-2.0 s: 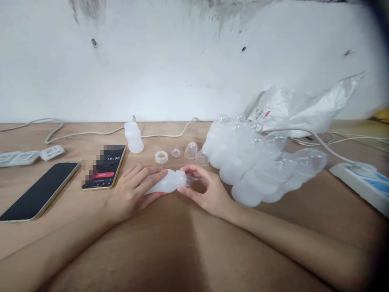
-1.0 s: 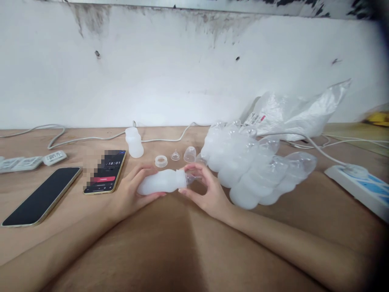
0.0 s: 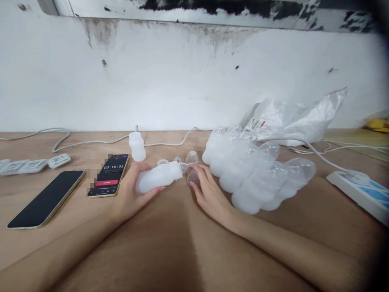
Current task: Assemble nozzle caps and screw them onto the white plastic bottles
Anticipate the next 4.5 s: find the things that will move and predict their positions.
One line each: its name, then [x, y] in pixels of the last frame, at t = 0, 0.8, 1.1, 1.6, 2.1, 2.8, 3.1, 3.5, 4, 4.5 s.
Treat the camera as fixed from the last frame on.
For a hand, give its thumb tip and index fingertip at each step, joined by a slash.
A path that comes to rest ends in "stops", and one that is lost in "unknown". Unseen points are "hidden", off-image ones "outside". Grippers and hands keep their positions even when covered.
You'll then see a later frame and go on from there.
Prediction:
white plastic bottle: [155, 178] [158, 179] [158, 180] [159, 182] [159, 185] [160, 189] [162, 188] [165, 186] [194, 172] [206, 164]
screw collar with clear nozzle: [177, 170] [180, 171] [180, 173] [182, 176] [182, 178] [184, 183] [185, 183] [186, 182] [198, 156] [210, 149]
clear dome cap: [193, 178] [201, 171] [195, 173] [193, 175] [191, 176] [193, 182] [194, 182] [197, 181] [199, 149] [212, 143]
left hand: [159, 186]/[151, 170] [161, 186]/[154, 171] [161, 188]/[154, 172] [163, 192]/[159, 175] [164, 194]/[157, 176] [164, 199]/[160, 180] [167, 198]/[162, 180] [170, 194]/[168, 176] [199, 182]/[189, 175] [209, 173]/[199, 166]
right hand: [195, 181]/[188, 167] [202, 175]/[201, 161] [197, 178]/[195, 163] [194, 179]/[190, 164] [194, 179]/[190, 159] [193, 184]/[190, 173] [194, 184]/[192, 173] [192, 188]/[194, 166] [176, 247]/[166, 237] [175, 245]/[167, 236]

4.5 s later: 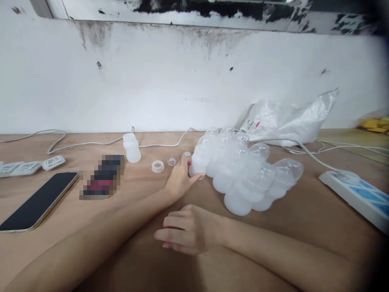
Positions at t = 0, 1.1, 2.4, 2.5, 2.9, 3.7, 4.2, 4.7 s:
translucent screw ring: [158, 166] [158, 166] [158, 166] [158, 166] [158, 166] [156, 173] [153, 181] [154, 175]
clear silicone nozzle: [172, 161] [172, 161] [172, 161] [172, 161] [172, 161] [167, 174] [163, 184] [168, 185]
left hand: [202, 174]/[193, 167] [160, 202]/[170, 198] unknown
right hand: [164, 246]/[158, 238] [171, 205]/[164, 200] unknown

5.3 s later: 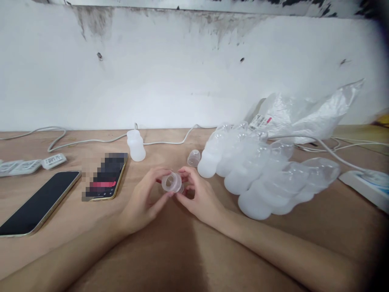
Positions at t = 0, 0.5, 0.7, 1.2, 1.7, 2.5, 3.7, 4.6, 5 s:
translucent screw ring: [171, 182] [170, 181] [175, 186] [178, 191] [172, 189] [170, 188] [167, 184] stops
left hand: [170, 191]/[173, 173] [170, 188]/[170, 172] [174, 193]/[172, 172] [176, 199]/[181, 184] [166, 186]/[169, 180] [174, 195]/[177, 178] [171, 188]/[171, 179] [172, 188]/[171, 178] [170, 186]/[170, 177]
right hand: [176, 192]/[176, 174] [177, 190]/[175, 174] [179, 185]/[177, 175] [179, 188]/[174, 178] [181, 186]/[170, 180] [177, 194]/[177, 203] [179, 193]/[189, 204] [180, 194]/[190, 205] [171, 196]/[176, 188]

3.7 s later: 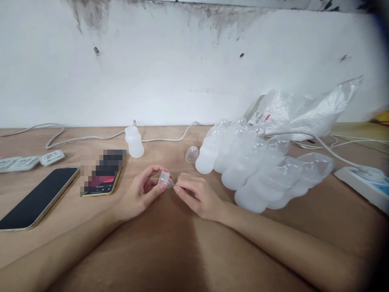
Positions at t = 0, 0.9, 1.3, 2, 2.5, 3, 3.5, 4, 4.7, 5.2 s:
translucent screw ring: [164, 179] [163, 178] [163, 179] [168, 184] [172, 177] [176, 172] [179, 169] [183, 170] [180, 169] [179, 171]
clear silicone nozzle: [170, 183] [171, 182] [173, 182] [176, 182] [175, 176] [179, 172] [182, 169] [190, 170] stops
white plastic bottle: [134, 142] [134, 142] [134, 142] [134, 142] [134, 142] [148, 160] [162, 179] [161, 177] [159, 176] [157, 176]
left hand: [168, 183]/[168, 175] [169, 183]/[168, 173] [167, 181]/[168, 172] [173, 191]/[175, 177] [166, 183]/[161, 156] unknown
right hand: [176, 188]/[186, 199] [177, 189]/[187, 200] [168, 191]/[174, 184] [171, 187]/[173, 179] [172, 183]/[171, 169] [175, 181]/[180, 167] [178, 179]/[182, 163] [180, 179]/[184, 162] [179, 179]/[181, 162] [179, 180]/[180, 163]

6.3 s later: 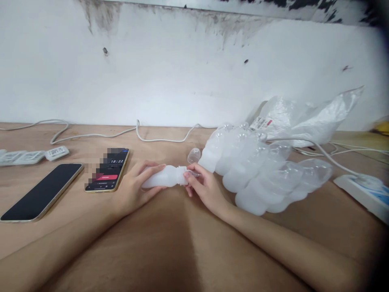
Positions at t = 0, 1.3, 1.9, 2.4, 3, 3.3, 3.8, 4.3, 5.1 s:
left hand: [162, 185]/[165, 167] [164, 186]/[166, 166] [164, 188]/[166, 167] [164, 186]/[163, 165] [165, 190]/[167, 169] [165, 188]/[166, 167] [163, 187]/[166, 168] [166, 193]/[168, 170] [166, 190]/[167, 172]
right hand: [183, 172]/[185, 177] [181, 183]/[181, 162] [179, 179]/[188, 180] [180, 180]/[189, 189] [181, 178]/[180, 175] [178, 180]/[180, 178] [178, 182]/[183, 184] [181, 184]/[183, 170] [182, 176]/[186, 175]

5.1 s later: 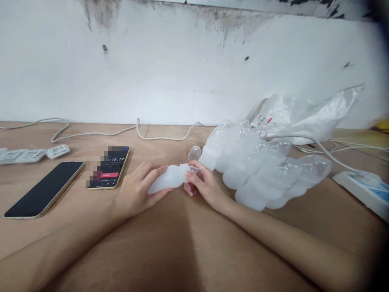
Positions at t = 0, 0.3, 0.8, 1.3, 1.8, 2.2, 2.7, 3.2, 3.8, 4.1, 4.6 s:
translucent screw ring: [185, 172] [185, 172] [188, 168] [204, 170] [204, 174] [184, 172] [181, 171] [183, 175] [182, 175] [183, 177] [188, 169]
clear silicone nozzle: [193, 170] [194, 171] [196, 165] [208, 164] [206, 168] [184, 164] [181, 161] hidden hidden hidden [188, 159]
white plastic bottle: [165, 179] [165, 180] [169, 179] [190, 191] [195, 192] [182, 191] [179, 193] [181, 195] [180, 194] [180, 195] [186, 187]
clear dome cap: [194, 153] [194, 153] [194, 153] [194, 153] [182, 148] [169, 146] [181, 162] [182, 169] [181, 169] [182, 170] [188, 161]
left hand: [167, 187]/[168, 169] [169, 191]/[167, 170] [170, 198]/[171, 170] [195, 144]/[194, 138] [189, 144]/[184, 140] [166, 134]/[169, 138] [184, 166]/[189, 149] [184, 171]/[189, 157] [185, 175]/[188, 158] [185, 180]/[188, 157] [187, 191]/[182, 166]
right hand: [183, 173]/[187, 172] [182, 180]/[187, 169] [184, 176]/[187, 163] [206, 173]/[194, 165] [199, 189]/[192, 164] [176, 197]/[176, 167] [170, 201]/[169, 170] [178, 190]/[188, 151] [179, 188]/[188, 154] [178, 189]/[187, 155] [157, 266]/[150, 266]

